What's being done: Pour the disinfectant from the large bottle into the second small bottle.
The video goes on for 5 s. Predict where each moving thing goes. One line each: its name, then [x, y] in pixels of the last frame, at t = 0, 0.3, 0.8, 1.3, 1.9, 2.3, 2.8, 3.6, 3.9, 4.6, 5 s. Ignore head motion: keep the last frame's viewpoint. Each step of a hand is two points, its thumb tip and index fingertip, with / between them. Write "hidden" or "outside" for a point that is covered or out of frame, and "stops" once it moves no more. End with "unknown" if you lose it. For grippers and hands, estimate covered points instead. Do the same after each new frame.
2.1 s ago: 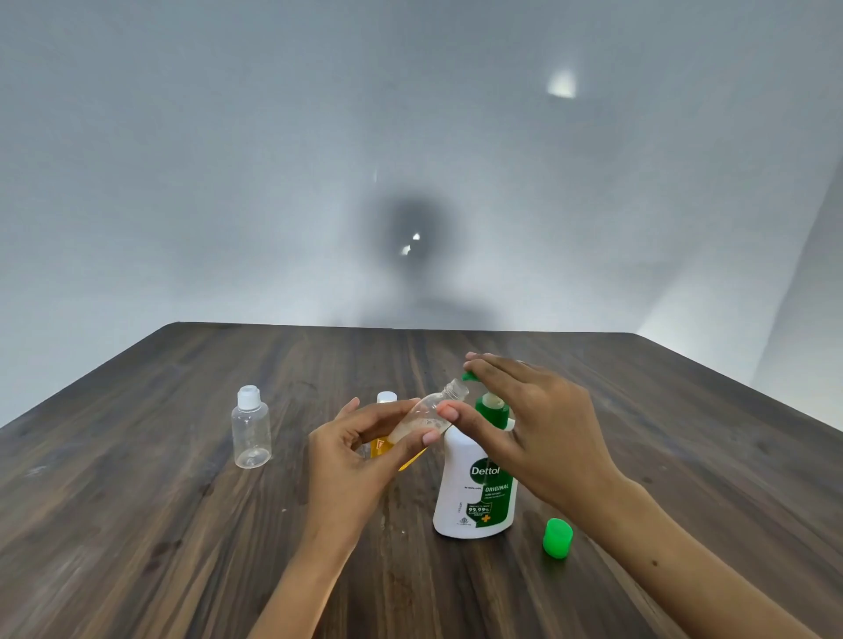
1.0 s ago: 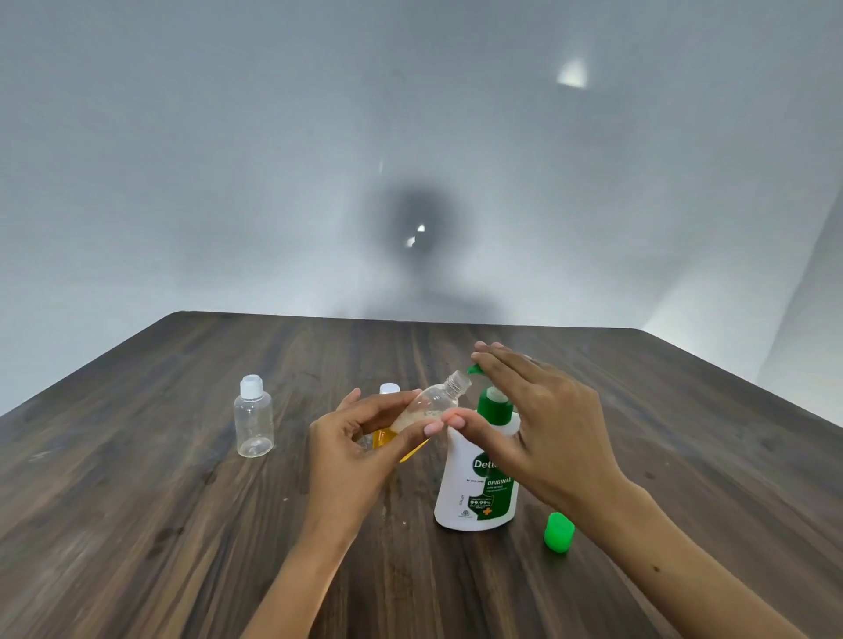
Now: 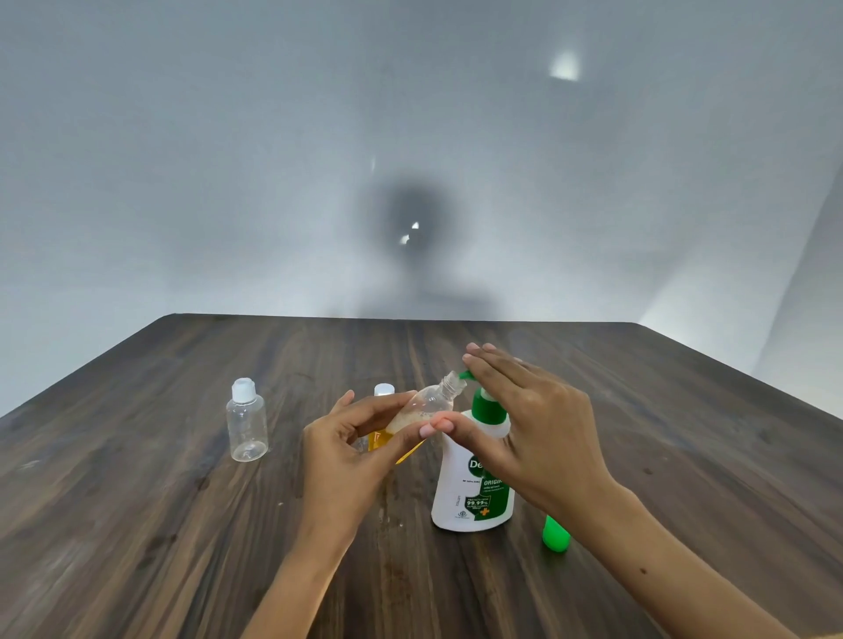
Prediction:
right hand: [436, 403]/[462, 361] [438, 391]/[464, 357] [434, 394]/[462, 367] [443, 392]/[463, 357] [436, 394]/[463, 363] [440, 391]/[463, 362] [440, 396]/[463, 368] [438, 396]/[465, 368] [438, 389]/[464, 366] [437, 385]/[462, 364] [446, 385]/[462, 362]

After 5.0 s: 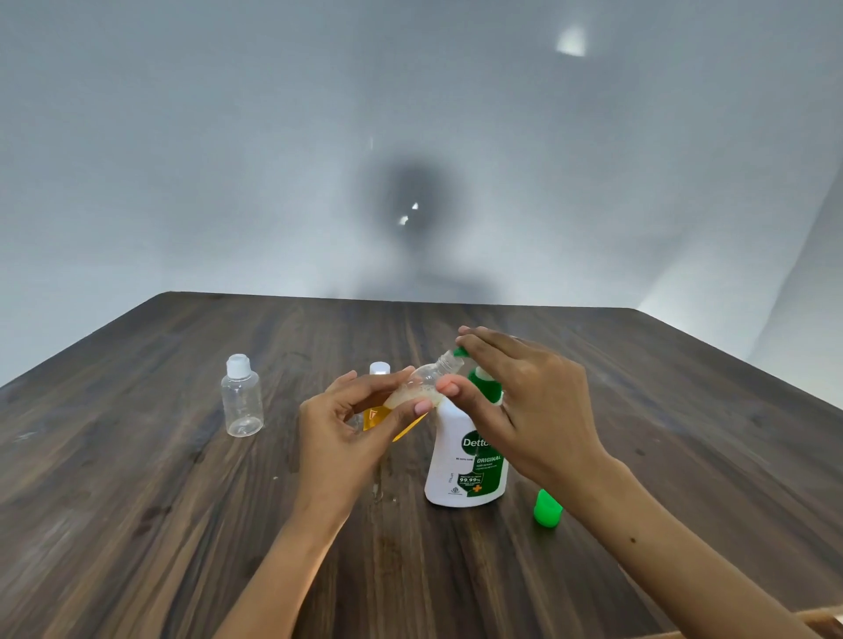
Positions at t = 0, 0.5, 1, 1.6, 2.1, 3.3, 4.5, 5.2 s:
right hand: [440, 362]/[458, 342] [435, 373]/[455, 349] [435, 366]/[461, 339] [434, 370]/[458, 349] [437, 368]/[458, 347] [442, 366]/[460, 344] [438, 356]/[458, 339] [427, 378]/[459, 351]

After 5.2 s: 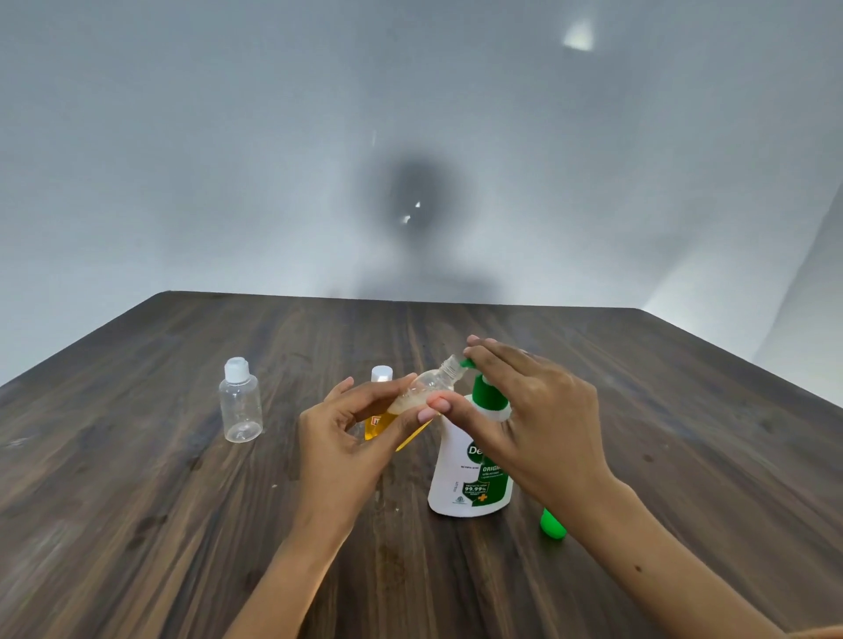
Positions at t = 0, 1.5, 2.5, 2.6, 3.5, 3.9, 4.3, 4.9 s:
right hand: [434, 384]/[466, 354] [451, 360]/[464, 334] [461, 365]/[470, 345] [461, 357]/[470, 338] [456, 357]/[474, 335] [440, 361]/[468, 336] [439, 365]/[468, 339] [436, 376]/[467, 348]

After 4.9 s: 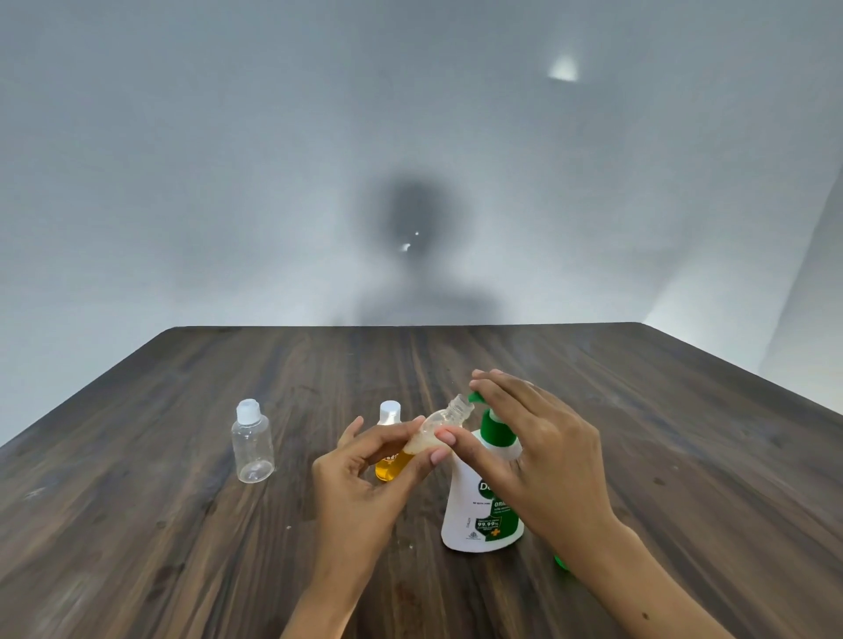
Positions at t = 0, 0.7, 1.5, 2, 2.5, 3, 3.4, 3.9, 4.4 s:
left hand: [456, 449]/[438, 425] [457, 448]/[434, 426] [449, 453]/[434, 426] [447, 455]/[431, 424] [446, 453]/[431, 425] [448, 454]/[431, 426] [448, 452]/[434, 423] [446, 452]/[431, 424] [450, 443]/[425, 413]
right hand: [444, 419]/[471, 386] [449, 415]/[473, 380] [455, 410]/[474, 387] [460, 407]/[472, 378] [460, 404]/[473, 377] [463, 408]/[474, 383] [460, 413]/[475, 384] [464, 402]/[476, 376] [466, 401]/[473, 375]

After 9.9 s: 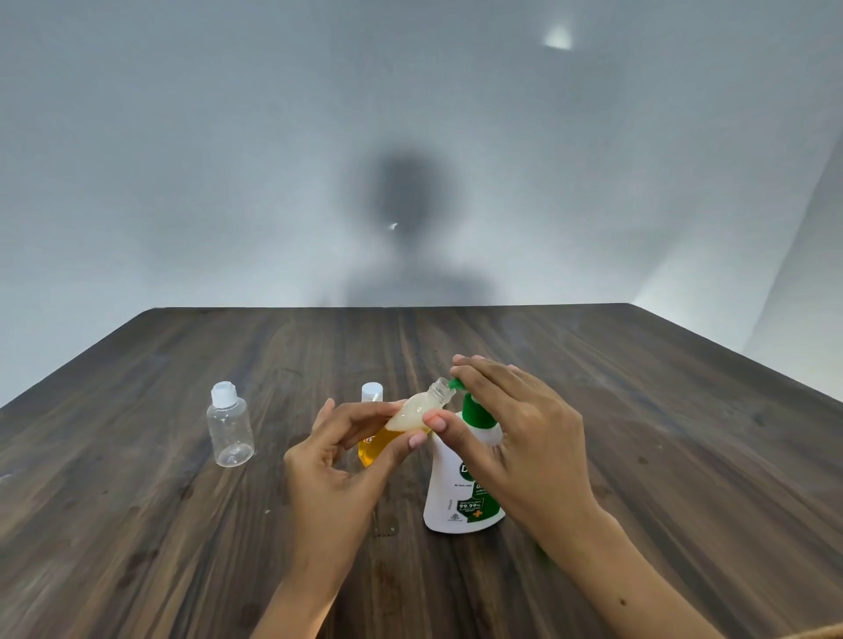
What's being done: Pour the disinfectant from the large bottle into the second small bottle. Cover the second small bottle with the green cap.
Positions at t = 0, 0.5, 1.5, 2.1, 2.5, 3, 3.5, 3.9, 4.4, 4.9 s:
small clear flat plastic bottle: [406, 422] [407, 420] [404, 423] [408, 422] [388, 424] [420, 579] [431, 600] [430, 597] [427, 601] [423, 605]
green bottle cap: [546, 539] [546, 539] [546, 539] [546, 539] [546, 539] [546, 539] [544, 561] [481, 544] [464, 520] [428, 544]
left hand: [429, 431]/[402, 403] [430, 438]/[405, 403] [425, 434]/[400, 405] [423, 434]/[399, 407] [396, 429]/[358, 360] [432, 586]/[415, 531] [447, 624]/[423, 556] [453, 610]/[421, 558] [448, 619]/[420, 571] [440, 606]/[422, 565]
right hand: [432, 400]/[453, 370] [433, 385]/[451, 360] [429, 390]/[447, 366] [431, 395]/[449, 368] [514, 382]/[501, 337] [566, 544]/[546, 511] [545, 575]/[519, 557] [479, 566]/[480, 521] [458, 529]/[473, 497] [413, 567]/[405, 504]

